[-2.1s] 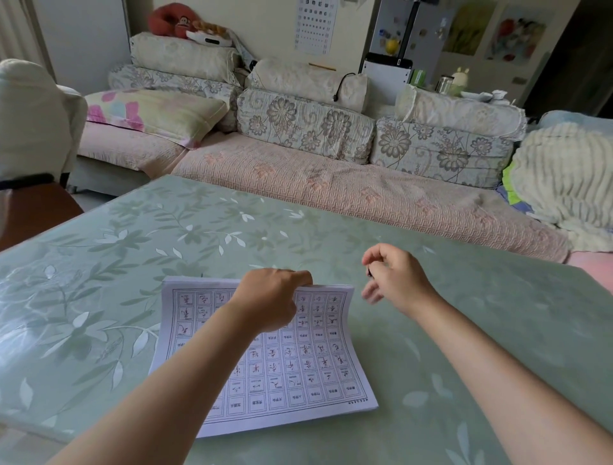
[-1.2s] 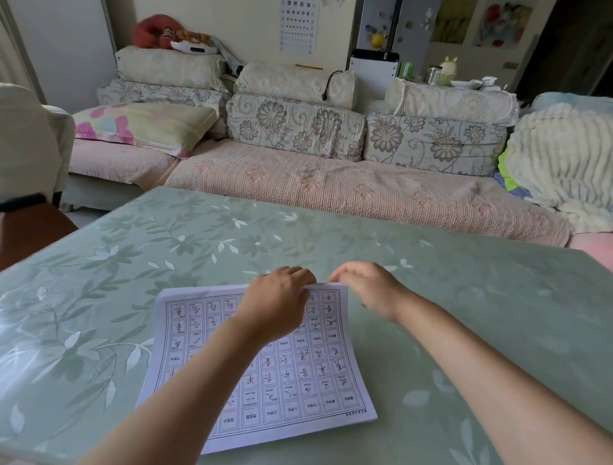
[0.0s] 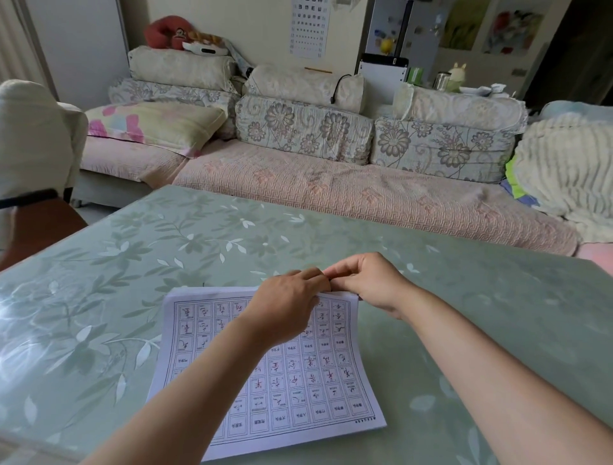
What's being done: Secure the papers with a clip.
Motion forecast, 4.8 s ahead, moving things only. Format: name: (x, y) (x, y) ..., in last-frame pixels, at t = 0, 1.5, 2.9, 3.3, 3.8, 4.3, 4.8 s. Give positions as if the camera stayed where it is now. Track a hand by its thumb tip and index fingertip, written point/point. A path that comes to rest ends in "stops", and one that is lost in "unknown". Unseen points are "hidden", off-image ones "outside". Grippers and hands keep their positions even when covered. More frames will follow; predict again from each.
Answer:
stack of printed worksheets: (268, 369) (270, 369) (322, 369) (343, 370) (382, 281) (388, 326) (352, 389)
black binder clip: hidden (334, 288) hidden hidden (491, 244) (487, 257) hidden
left hand: (318, 294)/(331, 287) (316, 288)/(328, 281) (321, 293)/(325, 283) (299, 296)/(302, 286) (332, 260)/(321, 241) (312, 262)/(312, 247) (274, 331)/(279, 323)
right hand: (329, 285)/(322, 277) (330, 277)/(328, 281) (343, 299)/(337, 287) (353, 308)/(347, 301) (393, 240)/(386, 231) (368, 258)/(372, 252) (330, 323)/(337, 330)

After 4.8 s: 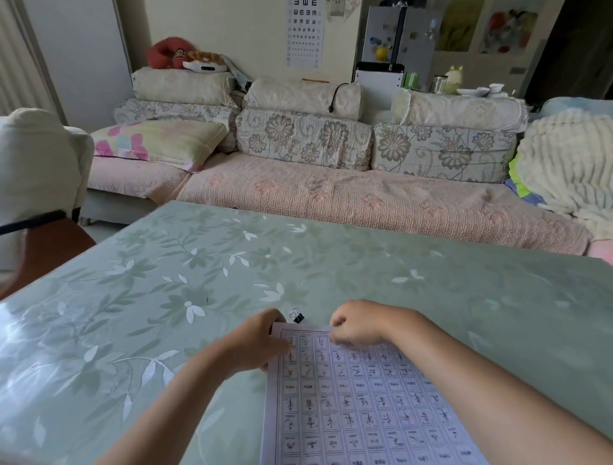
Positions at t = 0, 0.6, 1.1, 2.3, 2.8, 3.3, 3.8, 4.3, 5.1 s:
stack of printed worksheets: (359, 403) (348, 401) (356, 393) (357, 393) (359, 387) (360, 389) (371, 392) (372, 389) (371, 383)
black binder clip: (298, 317) (295, 303) (301, 304) (310, 307) (312, 304) (313, 303) (306, 306) (299, 309) (291, 304)
left hand: (279, 345)/(284, 336) (284, 333)/(288, 330) (295, 317)/(297, 317) (293, 314)/(298, 313) (293, 310)/(301, 309) (311, 307)/(308, 307) (325, 306)/(316, 305) (398, 322)/(399, 319) (399, 310)/(399, 307)
right hand: (335, 335)/(342, 342) (300, 302)/(298, 302) (301, 311)/(301, 297) (309, 294)/(303, 292) (310, 294)/(306, 293) (304, 323)/(311, 317) (400, 336)/(397, 328) (433, 321)/(433, 310) (424, 318)/(416, 305)

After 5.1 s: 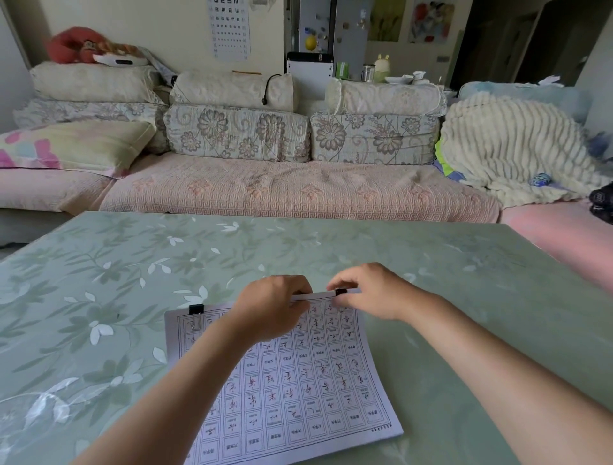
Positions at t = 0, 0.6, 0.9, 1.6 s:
stack of printed worksheets: (283, 374) (288, 343) (320, 337) (326, 333)
black binder clip: (341, 291) (265, 253) (267, 271) (278, 280)
black binder clip: (196, 309) (210, 387) (251, 384) (260, 375)
left hand: (307, 297)/(308, 295) (259, 284)/(263, 293) (279, 304)/(272, 304) (298, 330)/(284, 298)
right hand: (332, 301)/(327, 290) (346, 305)/(346, 305) (371, 309)/(351, 299) (344, 320)/(365, 292)

